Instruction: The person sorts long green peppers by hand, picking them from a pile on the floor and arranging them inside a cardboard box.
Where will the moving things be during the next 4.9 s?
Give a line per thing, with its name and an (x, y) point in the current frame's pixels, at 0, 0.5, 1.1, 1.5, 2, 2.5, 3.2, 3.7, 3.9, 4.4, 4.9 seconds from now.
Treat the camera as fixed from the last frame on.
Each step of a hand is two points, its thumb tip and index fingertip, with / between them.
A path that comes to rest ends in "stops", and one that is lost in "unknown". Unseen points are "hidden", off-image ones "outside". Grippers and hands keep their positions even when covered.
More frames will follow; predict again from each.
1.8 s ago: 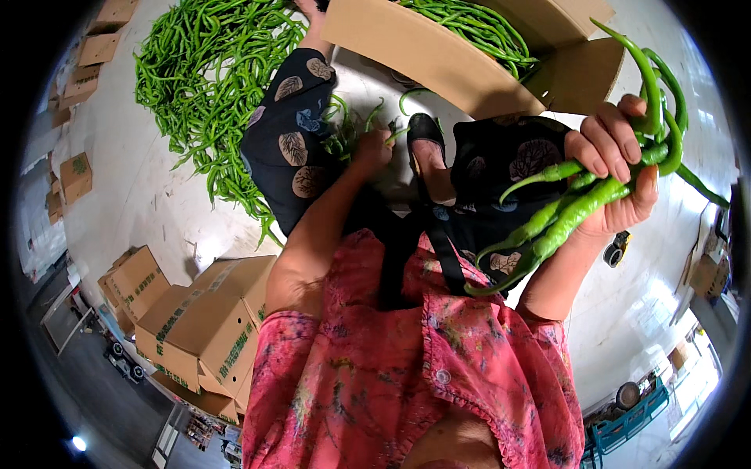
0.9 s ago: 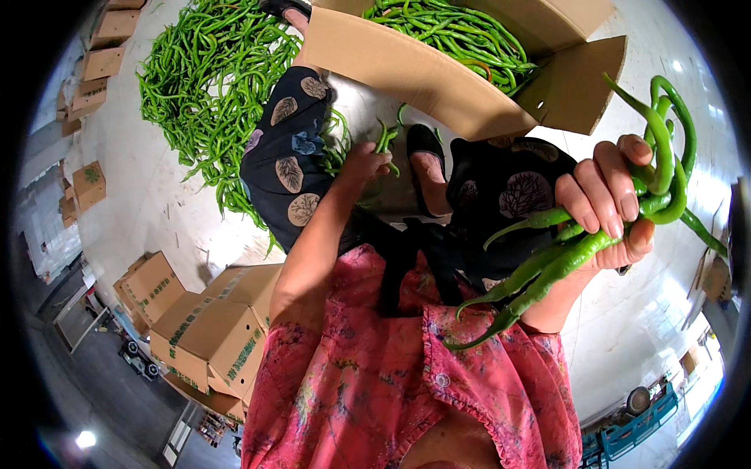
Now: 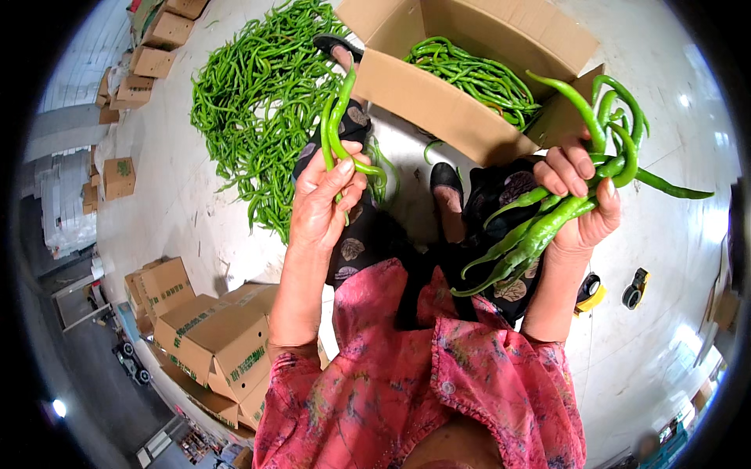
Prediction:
bunch of long green peppers: (590, 185) (589, 189) (589, 184) (591, 179) (591, 182) (588, 184) (588, 174) (516, 209) (510, 206) (536, 190) (532, 190)
small slender green pepper: (326, 135) (385, 38) (385, 115) (395, 109) (365, 150) hidden hidden hidden hidden hidden hidden
bent light green pepper: (336, 131) (446, 69) hidden hidden hidden hidden hidden hidden hidden hidden hidden
thin curved green pepper: (427, 149) (427, 149) (427, 149) (427, 149) (427, 149) (420, 155) (410, 163) (345, 153) (328, 144) (420, 26) hidden
short thin green pepper: hidden hidden hidden hidden hidden hidden (394, 173) (342, 166) (323, 158) (363, 25) (357, 123)
left hand: (345, 163)/(353, 147) (391, 63)/(403, 60) (379, 116)/(393, 101) (388, 128)/(403, 109) (393, 160)/(395, 152) (428, 155)/(424, 143) (411, 183)/(414, 184) (360, 181)/(379, 163) (343, 169)/(360, 153) (377, 39)/(376, 30) (348, 110)/(365, 103)
right hand: (612, 192)/(592, 127) (612, 195)/(588, 129) (613, 192)/(588, 129) (613, 192)/(587, 128) (614, 193)/(594, 136) (620, 189)/(604, 141) (619, 185)/(598, 128) (553, 216)/(506, 137) (542, 211)/(503, 128) (570, 207)/(532, 132) (561, 211)/(518, 133)

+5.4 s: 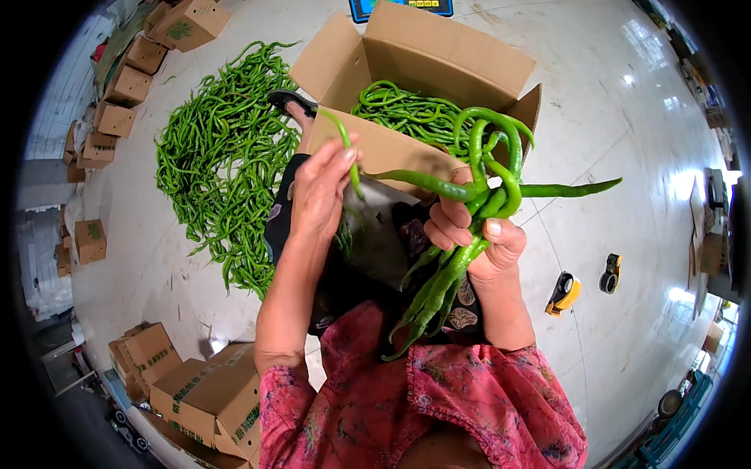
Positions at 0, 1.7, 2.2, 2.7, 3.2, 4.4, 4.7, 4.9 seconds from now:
bunch of long green peppers: (478, 225) (448, 225) (453, 222) (454, 220) (448, 211) (450, 205) (468, 223) (481, 234)
curved light green pepper: hidden (319, 171) (338, 161) (361, 93) hidden hidden hidden hidden
hooked light green pepper: hidden hidden hidden hidden hidden (370, 183) (333, 192) (329, 192)
left hand: (346, 152)/(350, 136) (314, 180)/(317, 158) (334, 169)/(336, 151) (351, 115)/(350, 96) (376, 227)/(377, 209) (360, 231)/(348, 207) (330, 220)/(336, 196) (326, 210)/(331, 184)
right hand: (496, 229)/(454, 181) (468, 227)/(416, 167) (467, 232)/(416, 170) (471, 234)/(420, 170) (454, 212)/(422, 156) (457, 196)/(422, 162) (486, 217)/(457, 197) (507, 231)/(480, 209)

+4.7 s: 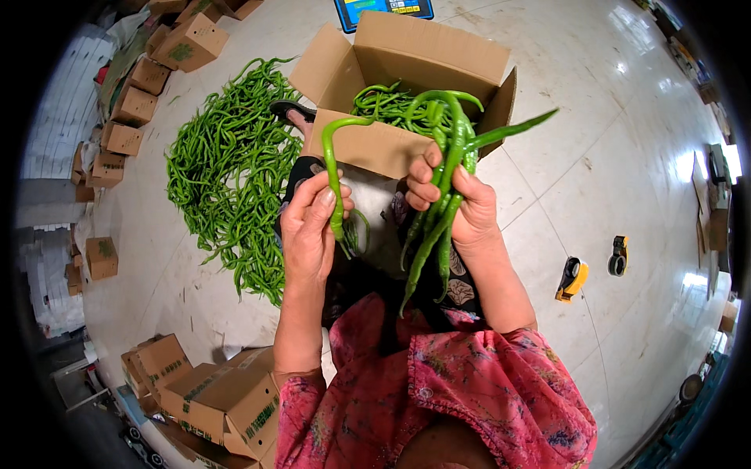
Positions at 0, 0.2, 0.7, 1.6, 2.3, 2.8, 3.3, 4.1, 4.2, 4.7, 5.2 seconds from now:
bunch of long green peppers: (449, 182) (464, 192) (482, 187) (454, 178) (470, 191) (470, 189) (460, 184) (471, 197) (474, 196) (489, 219) (505, 209)
hooked light green pepper: (332, 170) (329, 172) (403, 74) hidden hidden hidden hidden hidden hidden hidden hidden
long hooked green pepper: hidden hidden hidden (382, 103) (350, 127) (359, 96) hidden hidden hidden hidden hidden
long wavy green pepper: hidden hidden hidden hidden hidden hidden (480, 155) (325, 135) (331, 132) (344, 105) (402, 114)
left hand: (330, 193)/(335, 175) (326, 186)/(330, 166) (381, 101)/(382, 85) (368, 154)/(385, 145) (349, 170)/(364, 156) (357, 108)/(361, 99) (418, 206)/(417, 187) (333, 161)/(347, 155) (331, 160)/(346, 155) (336, 147)/(333, 137) (388, 120)/(393, 111)
right hand: (464, 174)/(437, 160) (487, 186)/(460, 170) (505, 182)/(481, 167) (468, 153)/(444, 139) (497, 175)/(463, 163) (490, 174)/(461, 158) (463, 164)/(446, 156) (481, 182)/(448, 173) (486, 183)/(456, 172) (493, 227)/(482, 224) (515, 226)/(500, 228)

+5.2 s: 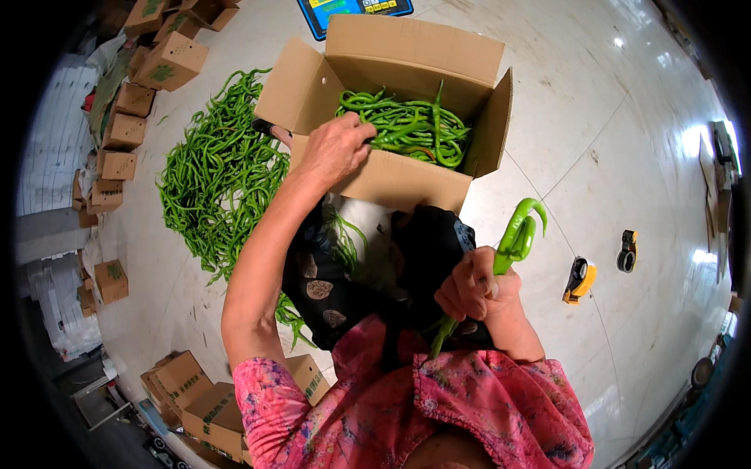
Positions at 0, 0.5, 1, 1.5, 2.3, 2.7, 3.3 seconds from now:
bunch of long green peppers: (493, 270) (511, 248) (507, 246) (506, 238) (464, 232) (402, 213) (395, 234)
curled green pepper: hidden hidden hidden hidden hidden (404, 175) (359, 190)
left hand: (366, 145)/(370, 133) (438, 111)/(431, 99) (394, 127)/(388, 112) (366, 138)/(376, 132) (393, 156)/(395, 153) (371, 266)/(367, 234) (356, 250)/(362, 232)
right hand: (503, 289)/(485, 292) (520, 277)/(499, 294) (509, 275)/(491, 296) (514, 268)/(495, 287) (468, 229)/(426, 206) (392, 191)/(358, 175) (371, 218)/(345, 197)

